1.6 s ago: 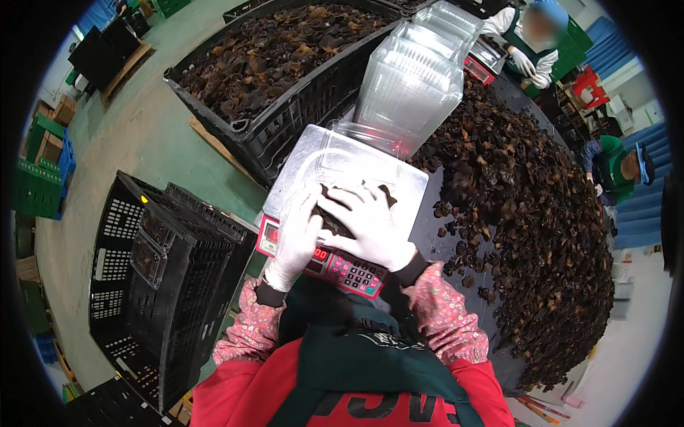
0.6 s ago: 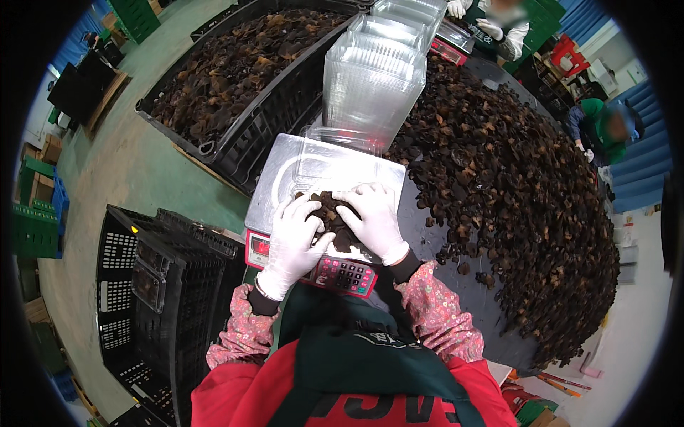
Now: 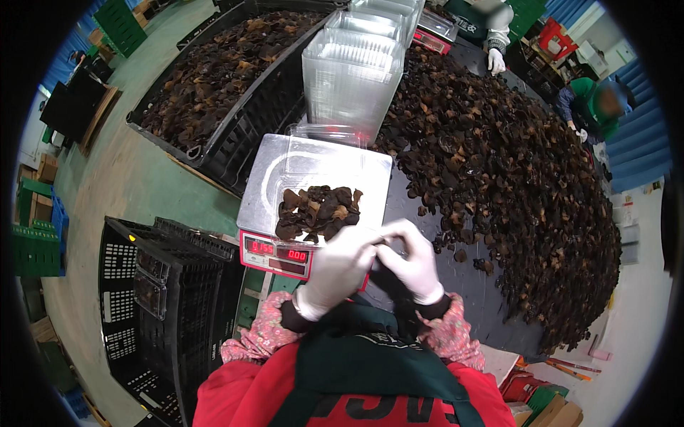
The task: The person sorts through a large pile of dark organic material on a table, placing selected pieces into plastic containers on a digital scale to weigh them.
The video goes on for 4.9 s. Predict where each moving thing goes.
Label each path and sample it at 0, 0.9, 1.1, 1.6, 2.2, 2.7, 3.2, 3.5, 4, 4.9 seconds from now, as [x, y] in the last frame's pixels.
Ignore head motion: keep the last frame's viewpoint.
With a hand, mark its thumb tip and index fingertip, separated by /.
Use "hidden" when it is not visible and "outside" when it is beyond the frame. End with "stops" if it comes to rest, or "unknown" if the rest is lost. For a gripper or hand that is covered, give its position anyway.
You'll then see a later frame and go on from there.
dark brown fungus piece: hidden hidden hidden hidden hidden [456, 239] [459, 271] [447, 270] [431, 266] [340, 207]
left hand: [373, 247]/[381, 232] [427, 244]/[428, 237] [433, 248]/[428, 244] [402, 273]/[397, 265] [284, 201]/[280, 187] [403, 297]/[410, 293] [431, 272]/[433, 264] [442, 273]/[448, 261] [428, 255]/[425, 262] [295, 192]/[289, 176]
right hand: [378, 248]/[378, 230] [445, 255]/[447, 242] [443, 243]/[446, 235] [416, 244]/[419, 236] [417, 253]/[420, 244] [450, 235]/[457, 233] [472, 271]/[470, 263] [458, 274]/[455, 266] [447, 262]/[431, 258] [347, 212]/[346, 210]

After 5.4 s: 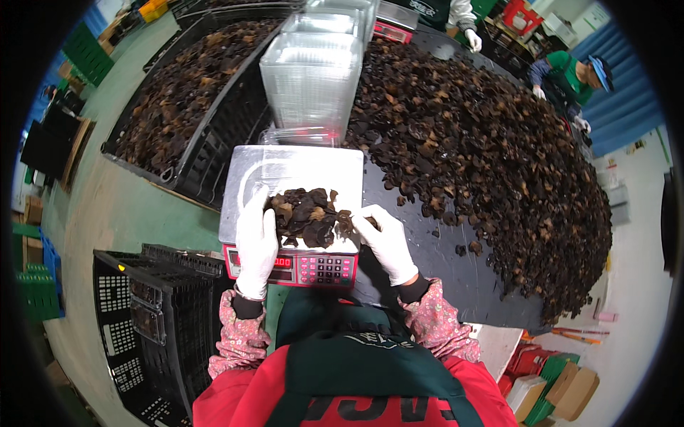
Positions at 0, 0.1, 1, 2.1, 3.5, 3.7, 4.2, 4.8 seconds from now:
left hand: [268, 212]/[265, 190] [274, 215]/[275, 194] [401, 292]/[409, 284] [372, 292]/[376, 281] [224, 228]/[230, 216] [259, 228]/[254, 205] [297, 236]/[295, 214] [266, 239]/[264, 229]
right hand: [355, 220]/[355, 220] [352, 223]/[353, 223] [464, 340]/[469, 331] [389, 232]/[389, 225] [459, 228]/[472, 216] [379, 215]/[376, 209] [330, 212]/[336, 212] [352, 185]/[351, 180]

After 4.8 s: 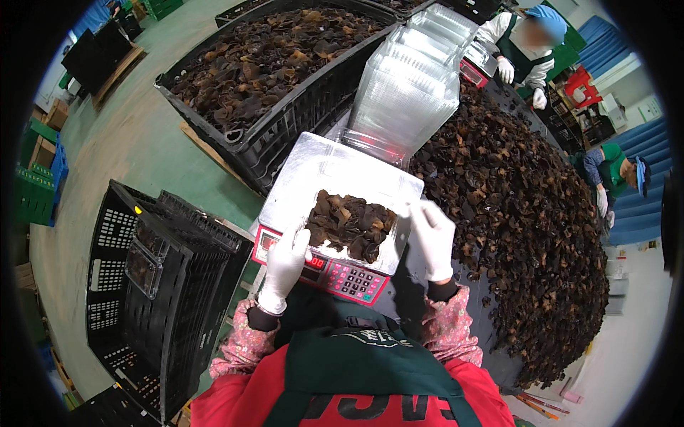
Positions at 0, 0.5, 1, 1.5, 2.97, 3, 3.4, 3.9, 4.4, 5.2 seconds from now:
clear plastic clamshell container: [353, 220] [350, 218] [354, 218] [356, 221] [139, 307] [144, 295] [139, 307] hidden hidden hidden
clear plastic clamshell container: hidden hidden hidden hidden hidden hidden hidden [393, 66] [392, 21] [317, 204]
left hand: [305, 234]/[304, 222] [310, 234]/[304, 226] [306, 240]/[312, 227] [312, 239]/[313, 220] [130, 310]/[135, 308] [132, 306]/[136, 306] [91, 249]/[84, 238] [388, 76]/[397, 72] [387, 24]/[385, 28] [307, 277]/[317, 268]
right hand: [408, 210]/[408, 205] [423, 163]/[403, 164] [394, 238]/[392, 241] [395, 249]/[386, 258] [274, 299]/[268, 285] [275, 300]/[270, 285] [345, 316]/[346, 302] [414, 330]/[414, 322] [441, 305]/[442, 299] [443, 202]/[452, 189]

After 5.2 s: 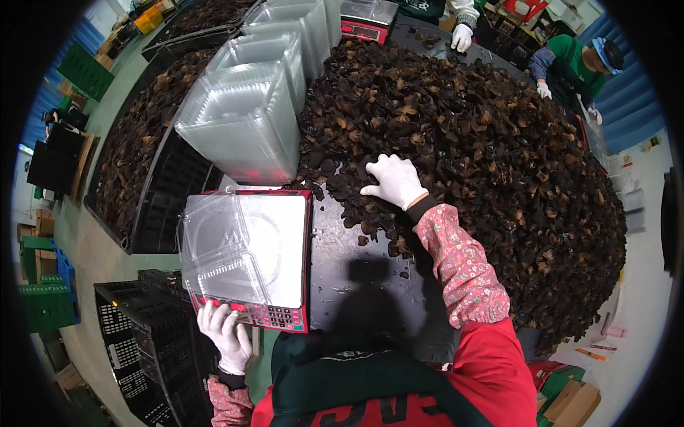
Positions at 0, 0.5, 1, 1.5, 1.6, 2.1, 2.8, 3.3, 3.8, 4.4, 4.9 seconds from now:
left hand: [233, 324]/[232, 317] [358, 233]/[362, 204] [356, 290]/[365, 271] [388, 298]/[387, 271] [376, 307]/[374, 285] [357, 305]/[367, 288] [358, 298]/[361, 281] [358, 300]/[360, 281] [357, 305]/[360, 286] [366, 337]/[372, 327] [425, 294]/[429, 281]
right hand: [366, 193]/[374, 173] [385, 229]/[381, 206] [447, 285]/[456, 260] [398, 288]/[399, 269] [408, 301]/[411, 284] [448, 273]/[451, 270] [431, 243]/[434, 241] [426, 235]/[432, 238] [492, 337]/[485, 335] [472, 366]/[468, 367] outside

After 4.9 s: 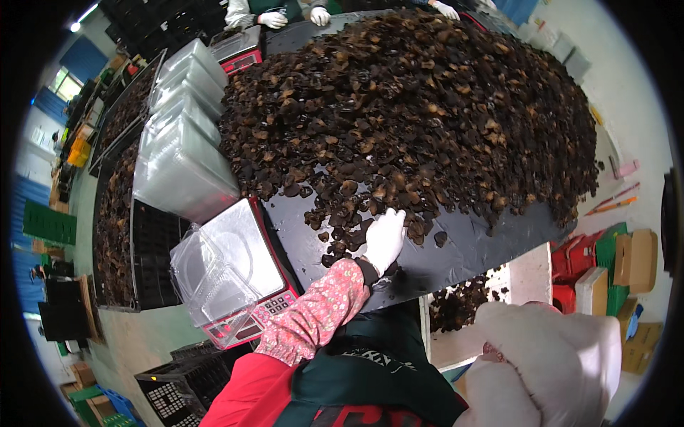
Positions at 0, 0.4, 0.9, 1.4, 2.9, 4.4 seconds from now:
dark brown fungus piece: hidden hidden [393, 227] [389, 224] [346, 239] hidden
left hand: [402, 229]/[398, 216] [381, 224]/[379, 217] [365, 239]/[366, 242] [359, 239]/[364, 228] [345, 249]/[342, 239] [334, 256]/[330, 250]
right hand: [499, 349]/[491, 315] [473, 319]/[473, 305] [393, 235]/[399, 221] [390, 229]/[390, 235] [357, 239]/[351, 219] [350, 237]/[346, 225]

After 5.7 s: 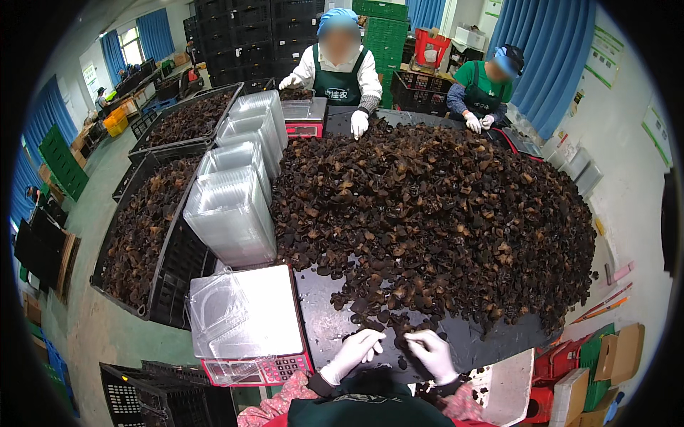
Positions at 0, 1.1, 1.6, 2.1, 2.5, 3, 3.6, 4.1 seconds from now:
left hand: [375, 336]/[384, 338] [358, 344]/[352, 329] [351, 333]/[349, 312] [357, 339]/[361, 327] [347, 317]/[348, 303] [355, 332]/[341, 316] [341, 331]/[346, 326] [355, 329]/[351, 327]
right hand: [410, 345]/[409, 336] [408, 324]/[410, 315] [367, 326]/[366, 327] [385, 296]/[387, 285] [391, 306]/[389, 300] [398, 290]/[405, 283] [367, 318]/[364, 312] [373, 312]/[373, 309]

